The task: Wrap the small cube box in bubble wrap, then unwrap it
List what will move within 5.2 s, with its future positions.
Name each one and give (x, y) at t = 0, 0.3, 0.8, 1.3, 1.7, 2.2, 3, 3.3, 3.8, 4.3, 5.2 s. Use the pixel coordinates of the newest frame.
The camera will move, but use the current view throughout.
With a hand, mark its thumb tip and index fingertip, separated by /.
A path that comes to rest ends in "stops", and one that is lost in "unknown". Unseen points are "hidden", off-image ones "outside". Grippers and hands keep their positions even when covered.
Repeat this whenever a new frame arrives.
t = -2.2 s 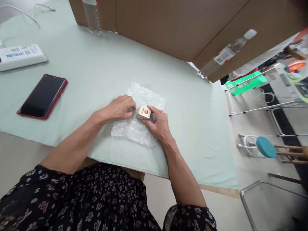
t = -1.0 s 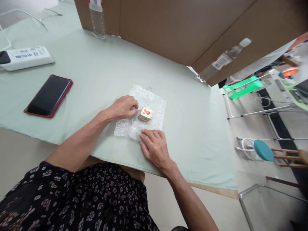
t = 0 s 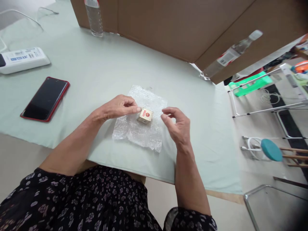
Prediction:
clear bubble wrap sheet: (141, 119) (140, 119) (140, 119) (141, 117) (141, 117) (146, 110) stops
left hand: (140, 109)/(135, 114) (135, 114)/(138, 113) (137, 115)/(139, 113) (136, 106)/(136, 105) (138, 108)/(139, 107) (144, 114)/(144, 106) (141, 111)/(140, 113) (143, 111)/(140, 112) (143, 113)/(139, 113) stops
right hand: (160, 116)/(161, 112) (144, 121)/(147, 109) (145, 121)/(148, 109) (137, 144)/(135, 143) (139, 143)/(139, 142) (151, 120)/(148, 122) (151, 115)/(152, 111) (154, 113)/(155, 116) (152, 114)/(152, 115) (151, 114)/(151, 117) (157, 113)/(158, 110)

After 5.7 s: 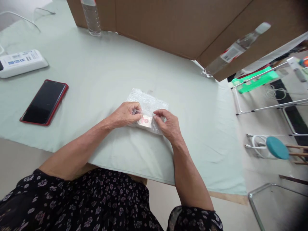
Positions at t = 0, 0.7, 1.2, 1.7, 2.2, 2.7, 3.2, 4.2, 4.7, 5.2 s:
clear bubble wrap sheet: (147, 113) (146, 110) (144, 110) (146, 109) (152, 110) (153, 109) (153, 115) (151, 113) (154, 116) (151, 115)
left hand: (140, 116)/(140, 116) (135, 114)/(135, 112) (129, 113)/(122, 110) (132, 113)/(127, 113) (140, 114)/(138, 114) (144, 119)/(144, 119) stops
right hand: (156, 116)/(154, 114) (141, 123)/(141, 119) (141, 123)/(139, 115) (141, 123)/(139, 118) (141, 123)/(141, 120) (149, 122)/(145, 122) (159, 116)/(155, 116) (156, 119)/(153, 117) (160, 118)/(158, 115) (157, 120)/(154, 121)

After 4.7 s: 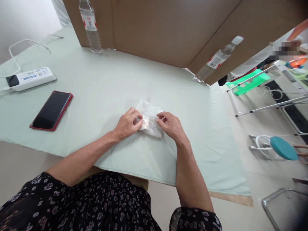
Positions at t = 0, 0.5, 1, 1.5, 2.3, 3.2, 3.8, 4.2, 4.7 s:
clear bubble wrap sheet: (150, 119) (147, 118) (150, 119) (149, 117) (146, 114) (146, 112) (145, 116) stops
right hand: (156, 120)/(154, 118) (153, 122)/(151, 123) (158, 123)/(160, 127) (156, 125)/(159, 119) (147, 122)/(150, 111) (143, 129)/(140, 112) (151, 115)/(146, 113) (153, 114)/(149, 111) (157, 112)/(152, 106)

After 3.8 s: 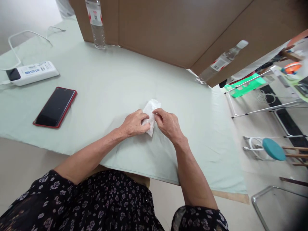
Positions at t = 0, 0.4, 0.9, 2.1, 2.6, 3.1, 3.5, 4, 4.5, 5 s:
left hand: (146, 124)/(148, 122) (147, 124)/(149, 121) (147, 124)/(149, 121) (147, 125)/(148, 122) (148, 125)/(147, 124) (147, 125)/(147, 125) (147, 125)/(149, 123) (147, 125)/(149, 122) (147, 125)/(152, 117) (147, 125)/(150, 116)
right hand: (157, 115)/(151, 113) (159, 114)/(154, 112) (162, 113)/(157, 106) (159, 111)/(158, 107) (156, 108)/(159, 105) (154, 108)/(156, 103) (156, 110)/(155, 106) (159, 108)/(162, 112) (159, 108)/(158, 109) (160, 108)/(159, 109)

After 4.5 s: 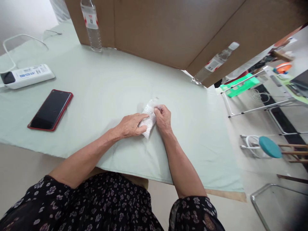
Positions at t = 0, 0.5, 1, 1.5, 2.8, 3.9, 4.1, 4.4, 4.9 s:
clear bubble wrap sheet: (150, 117) (150, 118) (151, 117) (151, 118) (148, 124) (139, 129) (138, 129) (141, 127) (146, 127)
left hand: (144, 126)/(148, 117) (144, 126)/(147, 117) (144, 126)/(147, 119) (144, 126)/(146, 121) (145, 126)/(145, 120) (140, 127)/(143, 124) (134, 130)/(143, 125) (140, 129)/(144, 123) (144, 123)/(136, 125)
right hand: (155, 109)/(154, 110) (156, 109)/(155, 110) (156, 108)/(156, 110) (156, 109)/(156, 110) (152, 123)/(150, 124) (142, 133)/(137, 131) (140, 134)/(137, 131) (146, 131)/(140, 129) (148, 121)/(147, 121)

